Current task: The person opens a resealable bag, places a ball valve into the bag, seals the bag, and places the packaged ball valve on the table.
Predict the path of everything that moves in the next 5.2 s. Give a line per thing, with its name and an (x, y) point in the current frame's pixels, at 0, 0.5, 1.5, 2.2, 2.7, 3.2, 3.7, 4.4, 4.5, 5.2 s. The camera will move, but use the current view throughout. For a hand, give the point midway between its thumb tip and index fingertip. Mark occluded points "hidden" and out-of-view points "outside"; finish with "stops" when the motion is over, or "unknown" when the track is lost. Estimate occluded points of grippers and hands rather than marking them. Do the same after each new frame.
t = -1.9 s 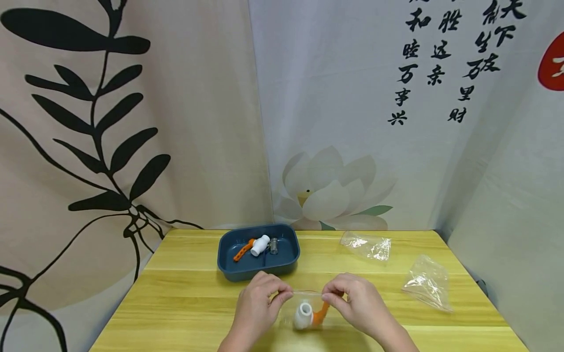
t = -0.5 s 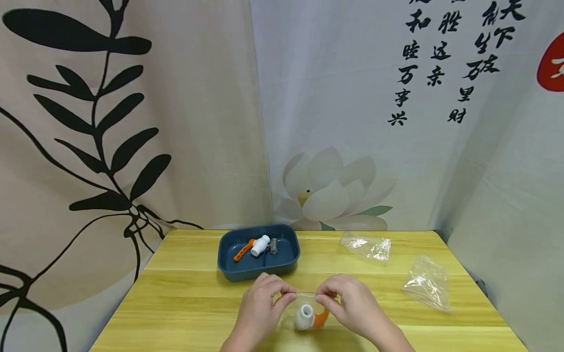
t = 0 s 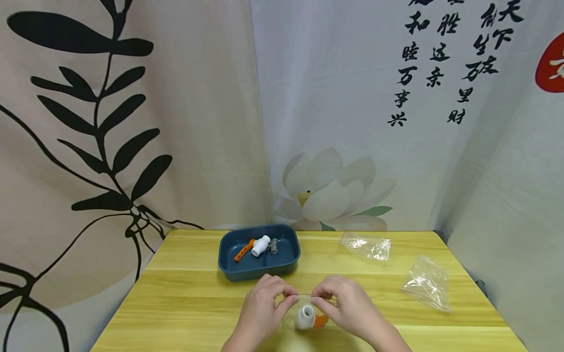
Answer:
clear bag containing white ball valve with orange handle: (306, 315) (306, 314) (307, 315) (307, 315) (307, 316) (307, 316) (307, 317) (307, 313) (307, 313) (315, 294)
left hand: (292, 296) (293, 296) (296, 297) (296, 298) (298, 299) (298, 300) (298, 298) (290, 291) (289, 289) (283, 303)

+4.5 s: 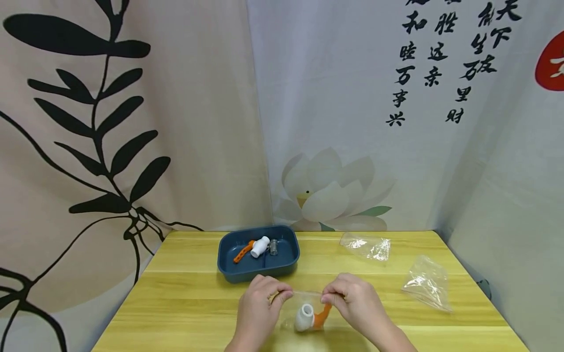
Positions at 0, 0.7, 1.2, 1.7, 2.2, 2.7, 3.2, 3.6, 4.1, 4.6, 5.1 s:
clear bag containing white ball valve with orange handle: (306, 314) (313, 296) (323, 275) (319, 259) stops
clear resealable bag: (366, 247) (366, 247) (366, 247) (366, 247) (366, 247) (366, 247) (364, 244) (372, 246) (372, 246) (378, 249) (391, 251)
left hand: (287, 291) (281, 305) (283, 325) (288, 339) (291, 340) (291, 341) (291, 340) (291, 341) (288, 344) (291, 346) (293, 347)
right hand: (317, 298) (327, 274) (328, 251) (326, 237) (331, 238) (336, 238) (369, 241) (368, 238) (333, 236) (341, 244) (354, 249)

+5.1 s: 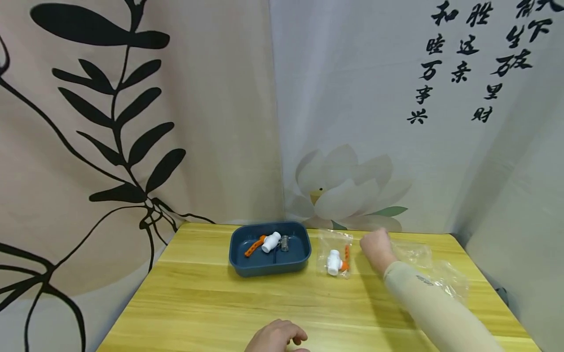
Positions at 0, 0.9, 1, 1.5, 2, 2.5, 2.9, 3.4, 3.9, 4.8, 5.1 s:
clear resealable bag: (409, 254) (357, 272) (351, 283) (329, 320) (324, 330) (321, 330) (318, 327) stops
left hand: (303, 344) (298, 344) (298, 341) (298, 312) (309, 320) (309, 323) (307, 333) (302, 340) (299, 343) (300, 331) (302, 331)
right hand: (368, 249) (360, 265) (354, 268) (323, 289) (316, 300) (321, 312) (320, 324) (335, 334) (334, 337) (329, 324) (322, 318)

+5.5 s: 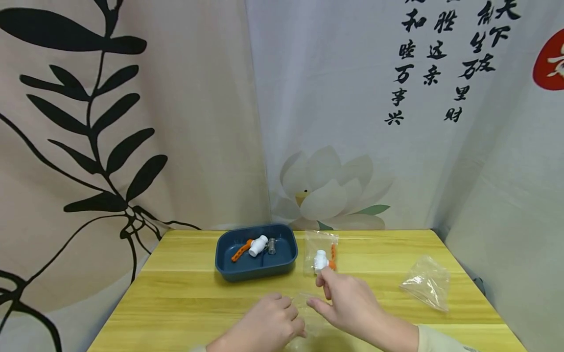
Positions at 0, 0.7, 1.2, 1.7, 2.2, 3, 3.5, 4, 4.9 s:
metal ball valve with blue handle: (271, 246) (271, 246) (271, 246) (271, 246) (271, 246) (275, 248) (272, 247) (269, 240) (304, 299)
left hand: (298, 334) (299, 324) (306, 317) (256, 250) (258, 258) (250, 250) (252, 242) (250, 231) (283, 278)
right hand: (308, 296) (329, 307) (336, 305) (338, 302) (335, 304) (335, 305) (335, 303) (336, 301) (329, 302)

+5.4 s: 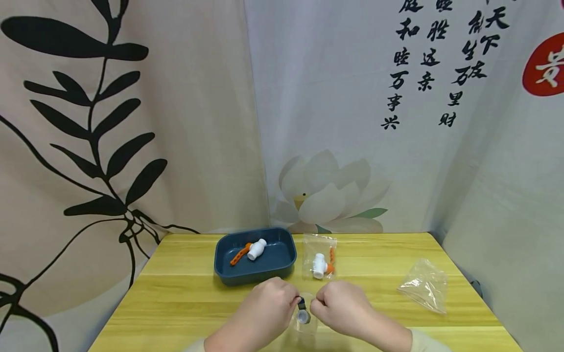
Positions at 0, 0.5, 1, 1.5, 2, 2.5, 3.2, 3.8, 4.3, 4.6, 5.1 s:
metal ball valve with blue handle: (303, 314) (302, 324) (301, 331) (299, 323) stops
left hand: (292, 301) (291, 311) (291, 319) (293, 305) (291, 305) (282, 303) (285, 300) (285, 301) (279, 294) stops
right hand: (319, 307) (315, 308) (313, 310) (315, 308) (313, 303) (315, 313) (316, 299) (319, 298) (325, 299) (326, 296) (325, 295)

